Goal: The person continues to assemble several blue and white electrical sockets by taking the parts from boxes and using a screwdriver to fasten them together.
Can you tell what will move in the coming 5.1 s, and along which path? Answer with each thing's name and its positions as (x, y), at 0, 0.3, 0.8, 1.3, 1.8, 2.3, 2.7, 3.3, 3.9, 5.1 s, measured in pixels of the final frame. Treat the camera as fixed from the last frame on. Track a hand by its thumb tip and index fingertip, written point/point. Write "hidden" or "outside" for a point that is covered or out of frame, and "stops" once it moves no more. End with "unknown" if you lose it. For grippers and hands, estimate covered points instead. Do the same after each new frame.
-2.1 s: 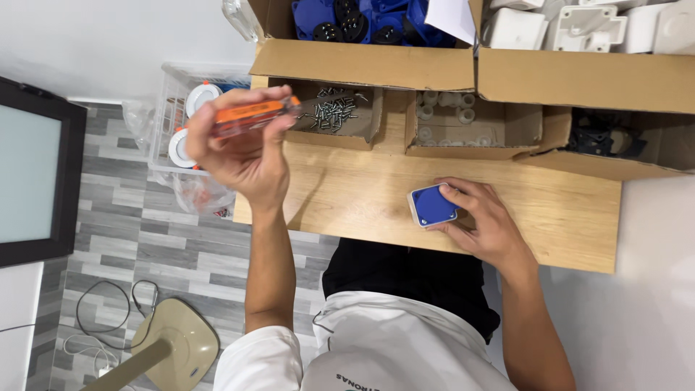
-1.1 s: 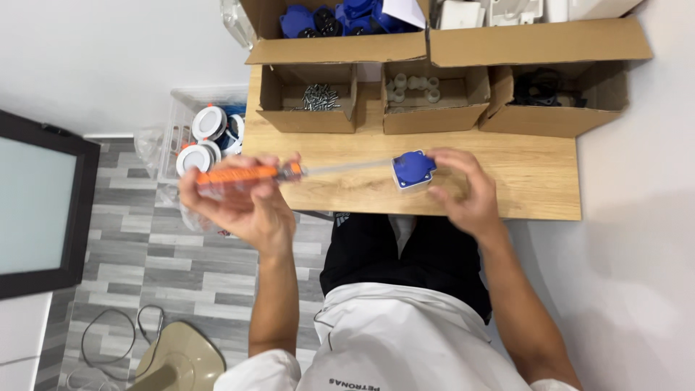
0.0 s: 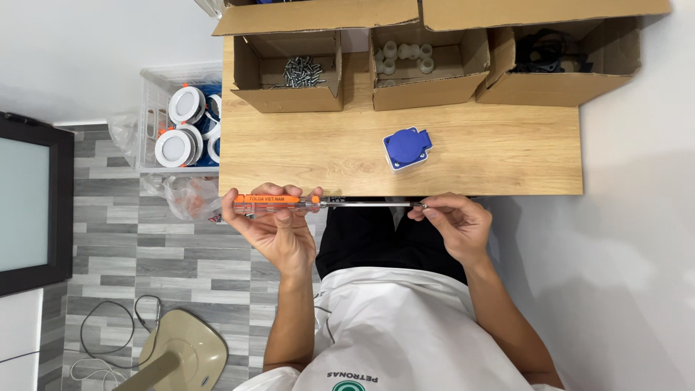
orange-handled screwdriver: (320, 203) (323, 202) (325, 204) (256, 192) (304, 137) (352, 124) (377, 118) (365, 109) (377, 131) (366, 128)
small metal screw: (418, 204) (420, 204) (419, 203) (371, 153) (378, 152) (389, 156) stops
left hand: (285, 213)/(229, 196) (289, 214)/(233, 196) (295, 215)/(238, 198) (233, 229)/(117, 227) (323, 160)/(233, 116) (384, 157)/(333, 87) (392, 129)/(404, 65) (402, 117)/(336, 101) (380, 173)/(403, 106) (400, 83)/(346, 86)
right hand: (428, 216)/(428, 209) (429, 216)/(429, 209) (426, 212)/(427, 207) (393, 176)/(425, 131) (405, 180)/(400, 140) (408, 182)/(400, 139) (407, 180)/(400, 138) stops

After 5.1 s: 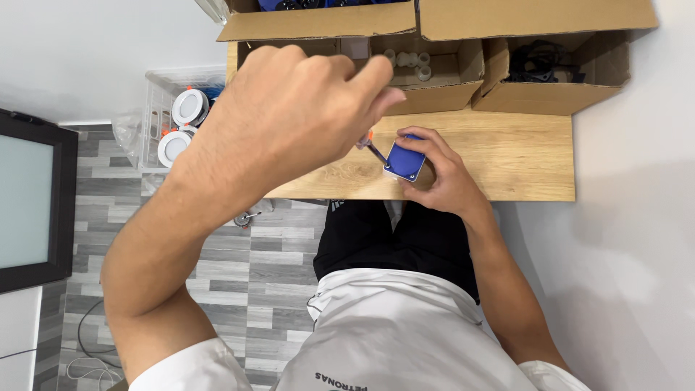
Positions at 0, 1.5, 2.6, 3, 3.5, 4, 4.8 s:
orange-handled screwdriver: (364, 139) (383, 116) (380, 149) (381, 110) (382, 151) (378, 139) (382, 143)
left hand: (397, 97)/(346, 99) (349, 130)/(392, 147) (417, 124)/(369, 106) (357, 126)/(382, 148) (406, 129)/(375, 104) (354, 136)/(390, 139) (379, 150)/(393, 137)

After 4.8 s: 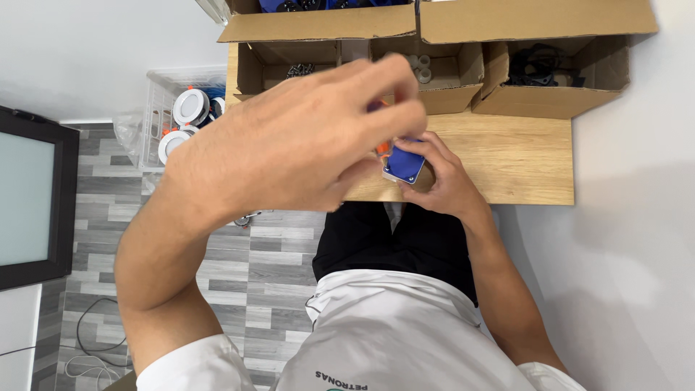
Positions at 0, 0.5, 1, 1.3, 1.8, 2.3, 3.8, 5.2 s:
orange-handled screwdriver: (382, 146) (380, 158) (381, 137) (374, 130) (310, 117) (321, 150) (377, 165) (377, 165)
blue and white socket: (403, 164) (403, 166) (403, 163) (404, 160) (404, 160) (405, 168) (399, 228) (402, 241)
left hand: (379, 153)/(393, 140) (369, 148)/(387, 158) (343, 128)/(408, 130) (383, 153)/(404, 84) (314, 125)/(247, 85) (322, 157)/(274, 153) (400, 254)/(395, 208) (390, 268)/(391, 242)
right hand: (401, 188)/(398, 148) (403, 188)/(404, 156) (399, 187)/(397, 149) (402, 189)/(404, 137) (399, 189)/(408, 136) (403, 197)/(419, 152) (408, 271)/(428, 205) (408, 253)/(411, 217)

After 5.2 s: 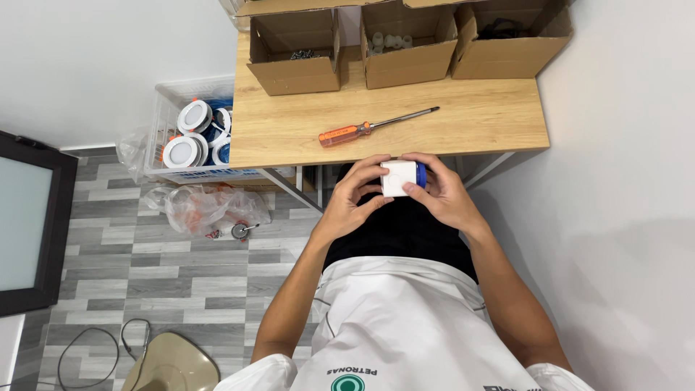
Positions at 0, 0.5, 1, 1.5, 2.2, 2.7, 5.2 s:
blue and white socket: (402, 178) (397, 177) (374, 186) (327, 218) (190, 172) hidden hidden
left hand: (393, 203)/(392, 175) (382, 194)/(384, 156) (373, 209)/(367, 172) (318, 210)/(327, 200) (174, 157)/(180, 164) (251, 131)/(239, 123) outside
right hand: (409, 191)/(408, 160) (396, 207)/(400, 176) (378, 208)/(377, 169) (328, 236)/(321, 203) (396, 190)/(402, 160) (404, 187)/(408, 164) (398, 189)/(393, 182)

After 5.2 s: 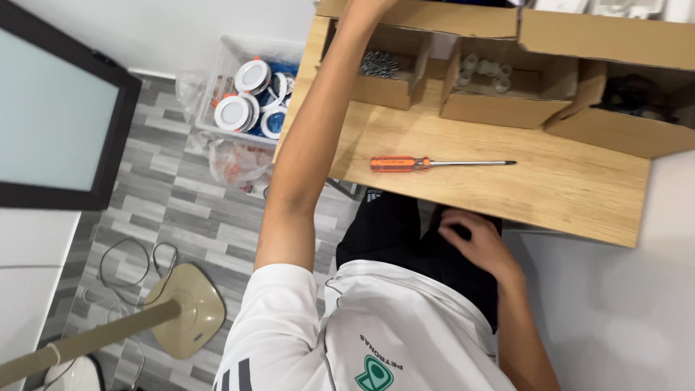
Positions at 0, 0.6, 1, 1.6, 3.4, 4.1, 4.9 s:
orange-handled screwdriver: (437, 163) (394, 155) (350, 128) (373, 133) stops
blue socket face with black core: hidden (354, 141) (369, 170) (450, 179) (455, 185) stops
black rubber gasket: hidden hidden hidden hidden hidden (507, 189) (465, 178)
left hand: outside (362, 171)/(348, 122) (373, 199)/(353, 161) (474, 200)/(454, 171) (429, 357)/(456, 356) (442, 232)/(443, 220) (456, 179)/(459, 183)
right hand: (445, 234)/(442, 223) (396, 169)/(392, 159) (360, 150)/(351, 135) (631, 111)/(646, 94) (681, 104)/(683, 122) (532, 189)/(543, 182) (483, 183)/(481, 173)

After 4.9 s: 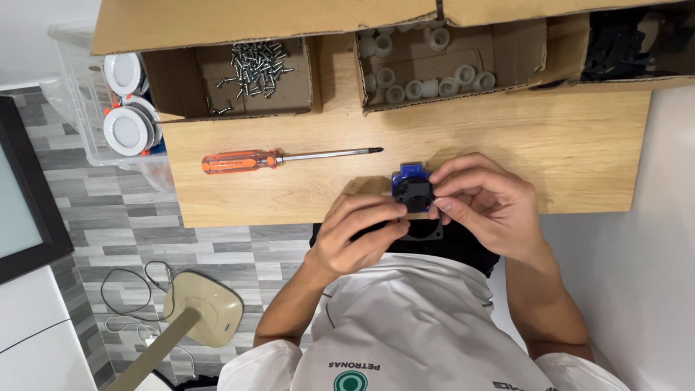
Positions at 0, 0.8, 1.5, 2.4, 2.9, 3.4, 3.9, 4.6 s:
blue socket face with black core: (413, 186) (413, 186) (416, 187) (418, 190) (417, 189) (412, 182) (411, 175) (416, 161)
black rubber gasket: (419, 213) (415, 189) (416, 186) (417, 187) (416, 189) (415, 195) (419, 206) (419, 196)
left hand: (407, 226)/(411, 234) (399, 201)/(405, 205) (405, 201)/(412, 202) (405, 204)/(410, 211) (403, 212)/(404, 218) (422, 225)/(403, 212) (420, 229)/(407, 203) (411, 203)/(411, 192)
right hand: (444, 205)/(438, 194) (436, 207)/(434, 210) (439, 201)/(433, 205) (437, 196)/(429, 200) (434, 203)/(430, 201) (456, 180)/(442, 170) (438, 194)/(436, 186) (442, 187)/(443, 177)

